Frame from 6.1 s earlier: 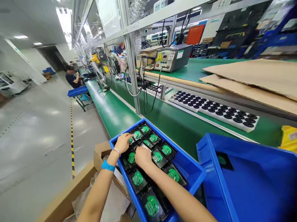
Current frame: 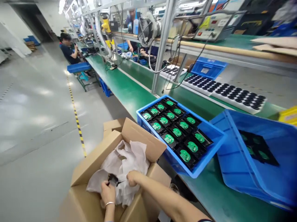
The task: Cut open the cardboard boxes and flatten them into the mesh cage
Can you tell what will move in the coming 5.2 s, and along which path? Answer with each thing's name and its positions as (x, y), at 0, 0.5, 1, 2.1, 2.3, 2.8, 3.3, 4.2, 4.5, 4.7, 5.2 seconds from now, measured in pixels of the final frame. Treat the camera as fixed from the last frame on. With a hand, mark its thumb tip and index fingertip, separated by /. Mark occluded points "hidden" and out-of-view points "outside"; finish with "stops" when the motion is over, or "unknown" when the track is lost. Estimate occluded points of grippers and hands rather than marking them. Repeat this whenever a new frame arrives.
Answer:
black plastic housing: (113, 180) (115, 194) (137, 198) hidden outside outside outside outside outside stops
left hand: (109, 183)/(109, 180) (124, 209)/(128, 210) (145, 206)/(122, 179) outside outside outside outside outside unknown

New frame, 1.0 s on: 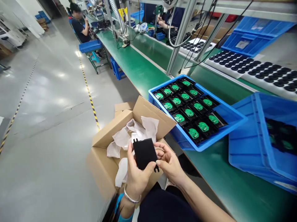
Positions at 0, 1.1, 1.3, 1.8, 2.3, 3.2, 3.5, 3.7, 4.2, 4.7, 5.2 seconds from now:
black plastic housing: (145, 154) outside outside outside outside outside outside stops
left hand: (150, 162)/(132, 144) outside outside outside outside outside unknown
right hand: (156, 162)/(155, 146) outside outside outside outside outside unknown

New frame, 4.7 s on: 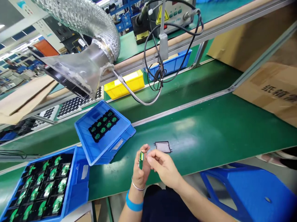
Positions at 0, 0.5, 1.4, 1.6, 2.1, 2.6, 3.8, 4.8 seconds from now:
round green circuit board: (142, 160) (161, 152) (162, 148) (162, 148) (163, 147) (163, 148) hidden hidden
left hand: (141, 173)/(146, 151) (166, 177)/(152, 152) (167, 157)/(154, 143) (167, 156)/(154, 143) (165, 164)/(166, 152) (167, 162)/(167, 151) outside (55, 207)/(54, 205)
right hand: (149, 158)/(149, 162) (164, 160)/(164, 161) (165, 152)/(167, 152) (165, 152)/(167, 153) (168, 154)/(166, 150) (168, 154)/(166, 150) (104, 137)/(109, 136) (116, 136)/(119, 136)

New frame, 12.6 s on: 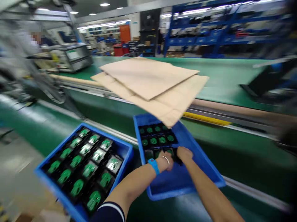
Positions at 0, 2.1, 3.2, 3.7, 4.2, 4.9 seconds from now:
left hand: (170, 170)/(170, 163) (47, 214)/(45, 211) (68, 201)/(68, 195) unknown

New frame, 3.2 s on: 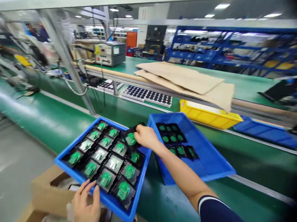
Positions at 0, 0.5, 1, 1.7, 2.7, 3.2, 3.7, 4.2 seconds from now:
pair of black housings with green boards: hidden hidden (112, 138) (111, 139) (142, 127) (184, 135) (178, 133) hidden
pair of black housings with green boards: hidden hidden (125, 145) (126, 145) (162, 138) hidden hidden hidden

